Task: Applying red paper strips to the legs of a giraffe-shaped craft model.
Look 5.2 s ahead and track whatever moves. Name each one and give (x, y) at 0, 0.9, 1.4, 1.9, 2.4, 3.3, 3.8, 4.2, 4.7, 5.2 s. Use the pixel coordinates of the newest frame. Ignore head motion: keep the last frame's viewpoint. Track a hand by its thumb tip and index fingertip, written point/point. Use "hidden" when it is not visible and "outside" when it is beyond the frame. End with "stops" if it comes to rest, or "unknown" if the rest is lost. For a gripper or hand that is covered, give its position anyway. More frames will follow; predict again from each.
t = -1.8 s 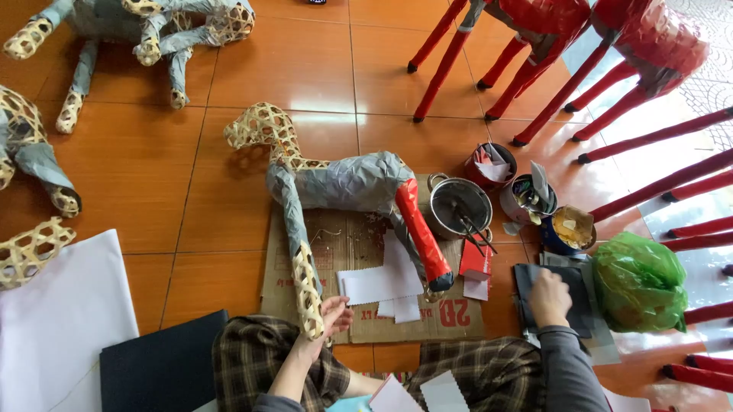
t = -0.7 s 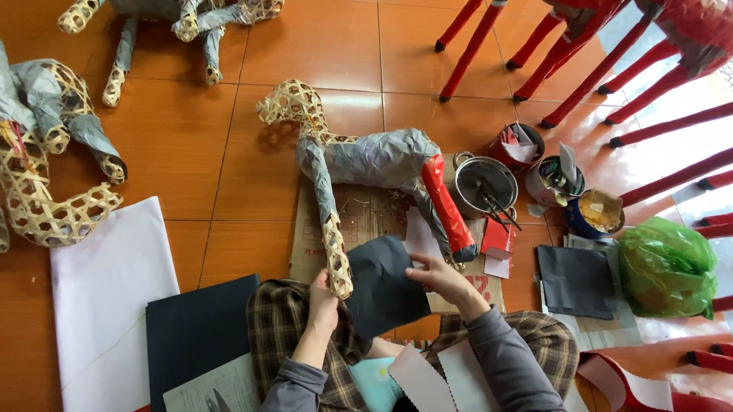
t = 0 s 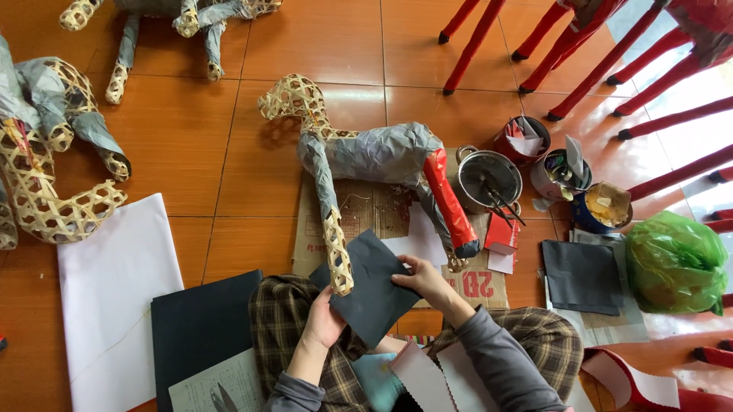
black paper square: (366, 288) (336, 295) (316, 282) (320, 276) (330, 273) (344, 275) (347, 275) (348, 272) (353, 274) (356, 275)
left hand: (337, 283)/(350, 276) (316, 283)/(329, 281) (282, 291)/(334, 278) (329, 282)/(329, 270) (326, 261)/(329, 255) (347, 238)/(342, 237) (353, 237)/(341, 245) (356, 240)/(340, 248) (355, 244)/(338, 249) (357, 250)/(341, 251)
right hand: (390, 276)/(387, 264) (382, 333)/(354, 292) (343, 280)/(344, 275) (339, 259)/(342, 253) (334, 253)/(342, 255) (335, 246)/(338, 238) (335, 240)/(336, 236) (359, 271)/(362, 271) (390, 269)/(397, 274) (356, 276)/(365, 283)

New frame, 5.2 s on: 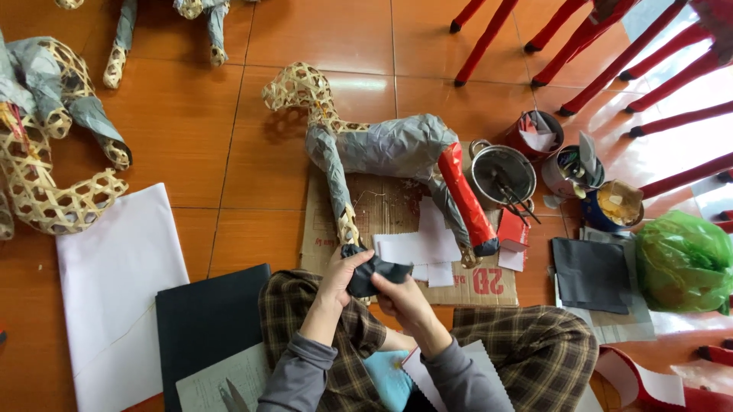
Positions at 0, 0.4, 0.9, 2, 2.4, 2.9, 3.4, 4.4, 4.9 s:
black paper square: (373, 275) (364, 275) (359, 273) (355, 272) stops
red paper strip with white back: (426, 378) (426, 378) (426, 378) (426, 378) (426, 378) (426, 378) (426, 378) (426, 363) (448, 356)
second red paper strip with white back: (481, 368) (481, 368) (481, 368) (481, 368) (481, 368) (481, 368) (481, 368) (481, 368) (466, 362)
left hand: (375, 249)/(358, 250) (372, 244)/(360, 250) (373, 250)/(360, 253) (367, 242)/(365, 241) (367, 242)/(362, 235) (361, 244)/(357, 241) (358, 247)/(358, 232) (362, 244)/(363, 234) (363, 247)/(364, 235)
right hand: (374, 275)/(381, 282) (370, 260)/(376, 266) (365, 267)/(368, 252) (350, 254)/(356, 255) (352, 236)/(359, 245) (368, 246)/(360, 230) (381, 298)/(384, 271) (431, 348)/(440, 357) (452, 325)/(465, 339)

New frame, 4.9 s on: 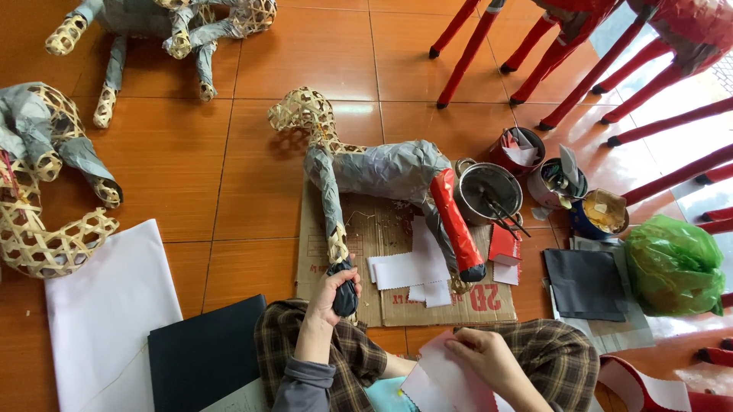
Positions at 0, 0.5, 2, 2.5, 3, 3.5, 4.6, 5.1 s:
black paper square: (344, 294) (343, 294) (345, 292) (347, 292) (348, 291) (348, 287) (358, 294) (350, 303)
red paper strip with white back: (444, 375) (418, 350) (446, 368) (523, 310) (507, 195) (515, 207) (445, 289) (427, 286)
second red paper strip with white back: (466, 381) (446, 373) (459, 355) stops
left hand: (355, 270)/(355, 258) (354, 272)/(356, 258) (354, 270)/(355, 256) (357, 269)/(359, 256) (358, 267)/(361, 253) (358, 264)/(359, 250) (355, 258)/(368, 257) (343, 253)/(357, 252)
right hand: (448, 343)/(462, 357) (411, 304)/(406, 302) (446, 366)/(456, 360) (522, 279)/(512, 282) (503, 173)/(506, 182) (472, 188)/(465, 185) (376, 283)/(365, 262) (357, 289)/(345, 267)

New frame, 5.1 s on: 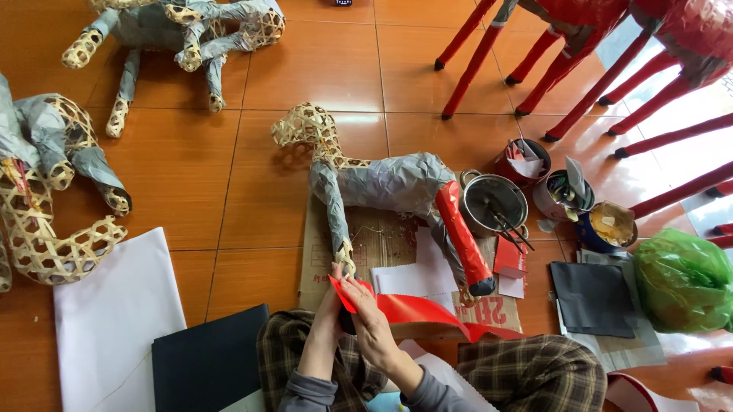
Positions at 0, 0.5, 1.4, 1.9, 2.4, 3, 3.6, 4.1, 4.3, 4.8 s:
red paper strip with white back: (421, 310) (409, 315) (402, 310) (394, 284) (398, 289) (406, 288) (410, 295) (414, 306) stops
left hand: (341, 269)/(356, 268) (315, 275)/(341, 274) (332, 303)/(335, 298) (323, 294)/(332, 305) (335, 301)/(333, 318) (348, 301)/(334, 283) (367, 294)/(344, 281) (365, 293)/(348, 282) (356, 294)/(345, 284) (342, 299)/(344, 291)
right hand: (354, 308)/(342, 285) (353, 309)/(336, 292) (369, 324)/(366, 360) (383, 296)/(389, 302) (381, 301)/(387, 307) (382, 300)/(385, 308) (388, 298)/(387, 322) (354, 296)/(366, 268) (350, 292)/(363, 264) (331, 282)/(353, 262)

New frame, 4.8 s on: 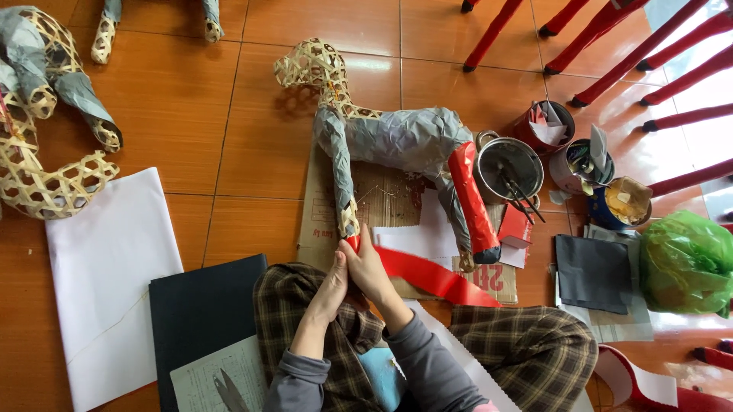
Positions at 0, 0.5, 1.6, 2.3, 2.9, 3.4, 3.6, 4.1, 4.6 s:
bamboo giraffe model with grey paper body and red leg: (387, 140) (389, 140) (400, 145) stops
red paper strip with white back: (421, 272) (415, 258) (409, 206) (381, 213) (405, 239) (408, 253) (407, 248) (285, 210) (378, 170)
left hand: (344, 256)/(346, 248) (352, 254)/(338, 233) (427, 256)/(437, 203) (374, 248)/(354, 235) (373, 251)/(354, 236) (376, 268)/(355, 229) (372, 261)/(343, 226) (292, 198)/(241, 172) (403, 193)/(413, 148)
right hand: (334, 238)/(357, 219) (344, 241)/(345, 244) (364, 251)/(364, 256) (387, 237)/(382, 243) (391, 236)/(379, 261) (341, 232)/(344, 238) (342, 235)/(345, 237) (338, 231)/(348, 225) (349, 234)/(357, 224)

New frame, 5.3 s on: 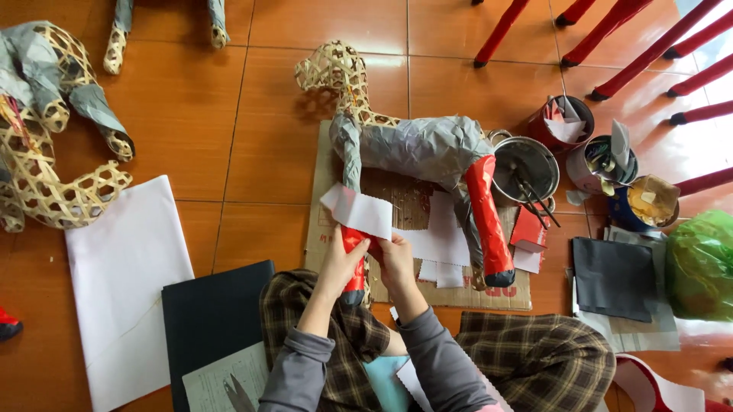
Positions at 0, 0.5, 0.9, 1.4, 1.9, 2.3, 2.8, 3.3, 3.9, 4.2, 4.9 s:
red paper strip with white back: (361, 217) (399, 225) (395, 221) (365, 238) (313, 185) (398, 179) (371, 200) (373, 206) (351, 229) stops
left hand: (377, 239)/(351, 218) (372, 241)/(349, 219) (370, 239)/(354, 216) (371, 245)/(349, 211) (311, 178)/(270, 147) (398, 198)/(373, 141) (373, 221)/(356, 216) (371, 222)/(350, 207) (366, 236)/(339, 201) (370, 239)/(336, 200) (339, 160)/(320, 114)
right hand: (374, 234)/(370, 231) (431, 226)/(423, 260) (352, 222)/(356, 214) (344, 225)/(351, 225) (330, 225)/(363, 190) (371, 218)/(366, 225) (371, 205)/(375, 210) (409, 210)/(406, 201) (348, 199)/(350, 210) (348, 201)/(349, 203) (333, 211)/(360, 178)

